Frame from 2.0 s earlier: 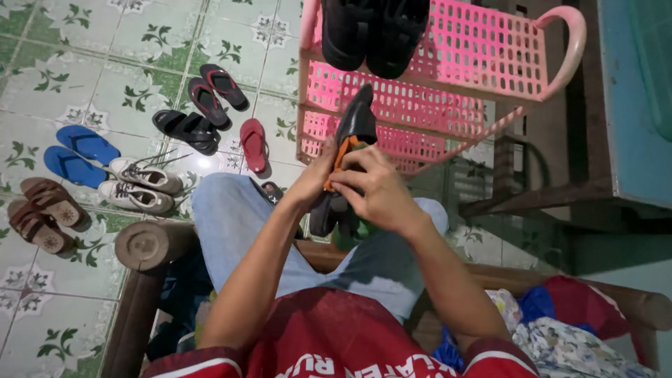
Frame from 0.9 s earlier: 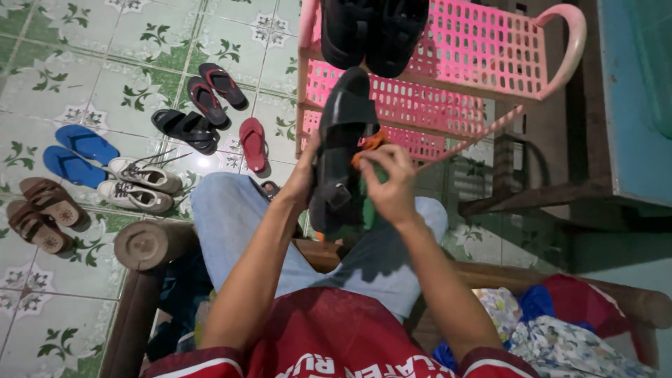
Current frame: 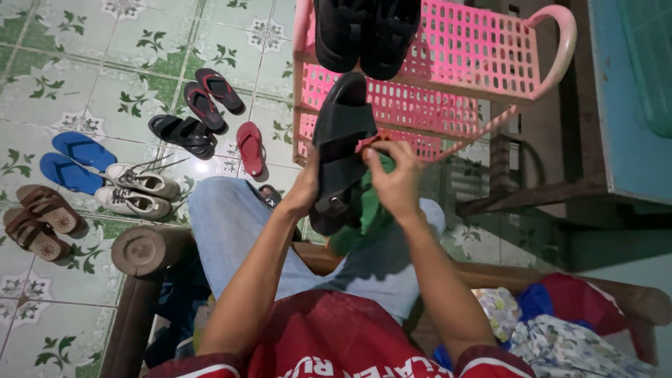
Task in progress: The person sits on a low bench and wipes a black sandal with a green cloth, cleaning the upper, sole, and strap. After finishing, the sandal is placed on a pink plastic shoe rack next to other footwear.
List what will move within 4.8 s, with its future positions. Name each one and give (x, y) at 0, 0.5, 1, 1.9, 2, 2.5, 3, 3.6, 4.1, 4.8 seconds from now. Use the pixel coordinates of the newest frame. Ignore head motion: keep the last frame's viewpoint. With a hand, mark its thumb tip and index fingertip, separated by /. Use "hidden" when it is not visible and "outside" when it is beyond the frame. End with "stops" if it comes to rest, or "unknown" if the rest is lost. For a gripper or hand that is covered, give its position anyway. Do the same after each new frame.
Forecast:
green cloth with orange trim: (365, 202) (351, 217) (354, 212) (384, 202) (376, 200) (373, 199) (367, 211) (366, 218) (380, 213) (363, 219)
left hand: (309, 145)/(345, 150) (320, 147)/(347, 150) (324, 148)/(343, 155) (290, 134)/(343, 127) (292, 135)/(345, 128) (294, 128)/(349, 127) (289, 130)/(342, 128) (306, 139)/(354, 151) (291, 135)/(342, 144) (313, 142)/(350, 152)
right hand: (370, 150)/(374, 145) (342, 172)/(344, 164) (345, 165)/(349, 158) (385, 149)/(391, 145) (369, 159)/(372, 151) (368, 149)/(370, 142) (363, 163)/(362, 155) (349, 175)/(350, 165) (382, 154)/(383, 148) (348, 175)/(350, 167)

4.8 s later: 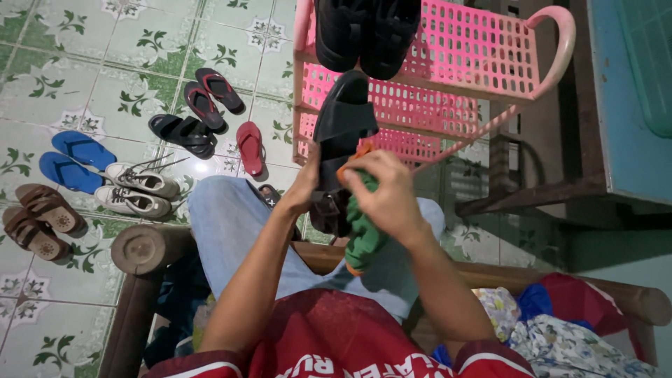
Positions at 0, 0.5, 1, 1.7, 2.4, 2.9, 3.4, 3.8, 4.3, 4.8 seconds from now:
black buckled sandal: (338, 150) (335, 151) (323, 151) (325, 154) (326, 152) (323, 152) stops
green cloth with orange trim: (362, 218) (382, 209) (363, 216) (365, 234) (356, 235) (358, 237) (354, 223) (358, 238) (357, 219) (351, 229)
left hand: (312, 141)/(349, 151) (284, 132)/(342, 137) (277, 130)/(331, 128) (281, 134)/(335, 129) (285, 133)/(336, 126) (282, 136)/(329, 127) (284, 132)/(331, 123) (282, 136)/(325, 123) (285, 132)/(335, 125) (278, 133)/(324, 124)
right hand: (348, 175)/(349, 167) (386, 149)/(385, 145) (363, 166)/(362, 162) (345, 178)/(347, 175) (347, 176)/(349, 171) (340, 216)/(337, 208) (349, 170)/(352, 163) (340, 224)/(335, 215) (349, 168)/(357, 150) (334, 199)/(329, 192)

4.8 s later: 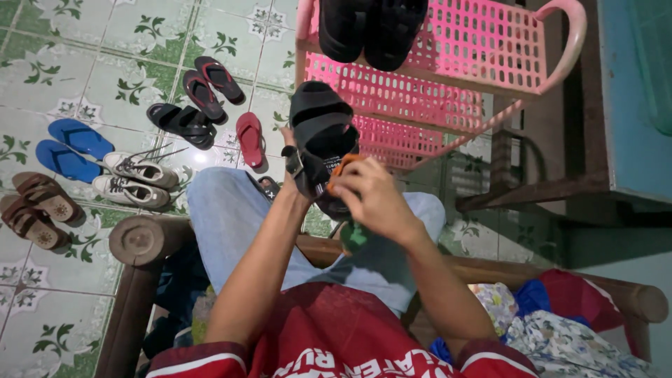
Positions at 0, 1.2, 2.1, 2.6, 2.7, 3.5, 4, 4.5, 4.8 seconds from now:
black buckled sandal: (322, 144) (329, 144) (293, 122) (310, 132) (309, 134) (314, 140) (326, 127) (324, 124) (331, 124)
green cloth with orange trim: (353, 223) (363, 220) (333, 212) (352, 215) (354, 218) (363, 222) (350, 216) (329, 219) (350, 230)
left hand: (280, 124)/(326, 116) (291, 127)/(338, 125) (272, 135)/(287, 122) (268, 120)/(316, 117) (265, 121)/(319, 117) (266, 121)/(317, 114) (284, 117)/(335, 115) (273, 112)/(327, 108) (289, 120)/(336, 115)
right hand: (336, 192)/(331, 185) (336, 188)/(337, 181) (328, 168)/(340, 149) (342, 182)/(346, 165) (347, 185)/(350, 166) (353, 192)/(355, 181) (345, 165)/(347, 150) (340, 197)/(332, 182) (349, 163)/(342, 146)

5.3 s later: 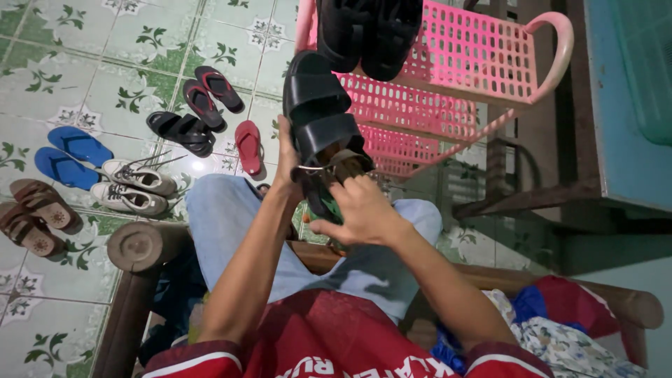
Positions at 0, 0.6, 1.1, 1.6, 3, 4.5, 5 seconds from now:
black buckled sandal: (323, 128) (325, 127) (331, 128) (308, 121) (296, 117) (305, 135) (306, 132)
green cloth with orange trim: (330, 210) (346, 231) (340, 231) (326, 230) (322, 213) (328, 224) (324, 221)
left hand: (278, 117)/(333, 121) (286, 121)/(337, 121) (293, 120)/(333, 116) (262, 108)/(310, 103) (259, 109)/(299, 106) (257, 118)/(307, 108) (260, 117)/(298, 107)
right hand: (315, 229)/(328, 180) (302, 207)/(320, 132) (296, 195)/(315, 127) (291, 211)/(310, 164) (319, 190)/(308, 173) (331, 187)/(324, 177) (332, 196)/(325, 185)

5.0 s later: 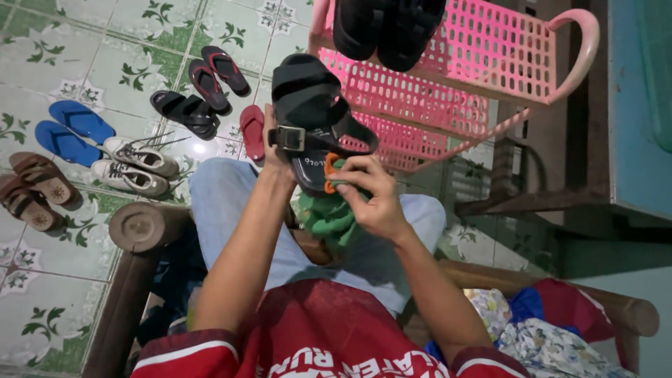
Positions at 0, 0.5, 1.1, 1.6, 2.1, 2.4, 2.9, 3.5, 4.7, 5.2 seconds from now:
black buckled sandal: (315, 122) (326, 132) (304, 122) (319, 130) (292, 119) (297, 114) (311, 120) (318, 128) (325, 138) (331, 142)
green cloth with orange trim: (332, 214) (342, 206) (341, 190) (341, 201) (337, 217) (336, 214) (344, 202) (346, 220) (357, 221) (366, 205)
left hand: (269, 103)/(308, 95) (294, 116)/(323, 107) (263, 131)/(291, 101) (271, 123)/(305, 106) (261, 133)/(304, 117) (276, 128)/(308, 111) (261, 124)/(301, 95) (293, 121)/(333, 112) (314, 134)/(342, 132) (318, 137)/(346, 136)
right hand: (341, 189)/(334, 177) (362, 153)/(355, 140) (333, 176)/(330, 160) (377, 154)/(380, 140) (343, 167)/(344, 149) (337, 163)/(335, 145) (371, 148)/(367, 138) (355, 161)/(356, 152) (366, 166)/(369, 161) (370, 150)/(373, 139)

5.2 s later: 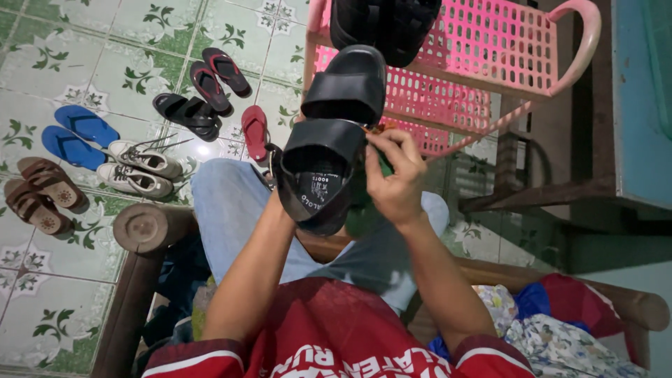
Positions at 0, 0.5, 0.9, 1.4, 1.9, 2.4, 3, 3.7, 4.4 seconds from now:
black buckled sandal: (330, 141) (337, 143) (332, 141) (327, 141) (342, 155) (346, 146) (348, 146) (336, 135) (329, 131)
green cloth with orange trim: (364, 202) (368, 205) (357, 223) (356, 219) (396, 177) (383, 188) (380, 201) (360, 223) (362, 221)
left hand: (317, 136)/(345, 134) (320, 143)/(346, 143) (312, 147)/(337, 146) (308, 153)/(332, 152) (315, 142)/(341, 142) (326, 129)/(355, 129) (328, 125)/(356, 126) (326, 120)/(347, 116) (307, 117)/(342, 115)
right hand: (368, 147)/(370, 136) (380, 144)/(385, 133) (371, 156)/(372, 147) (355, 177)/(356, 166) (412, 103)/(413, 99) (399, 127)/(399, 128) (396, 133)/(397, 133) (372, 163)/(370, 164) (366, 176)/(364, 173)

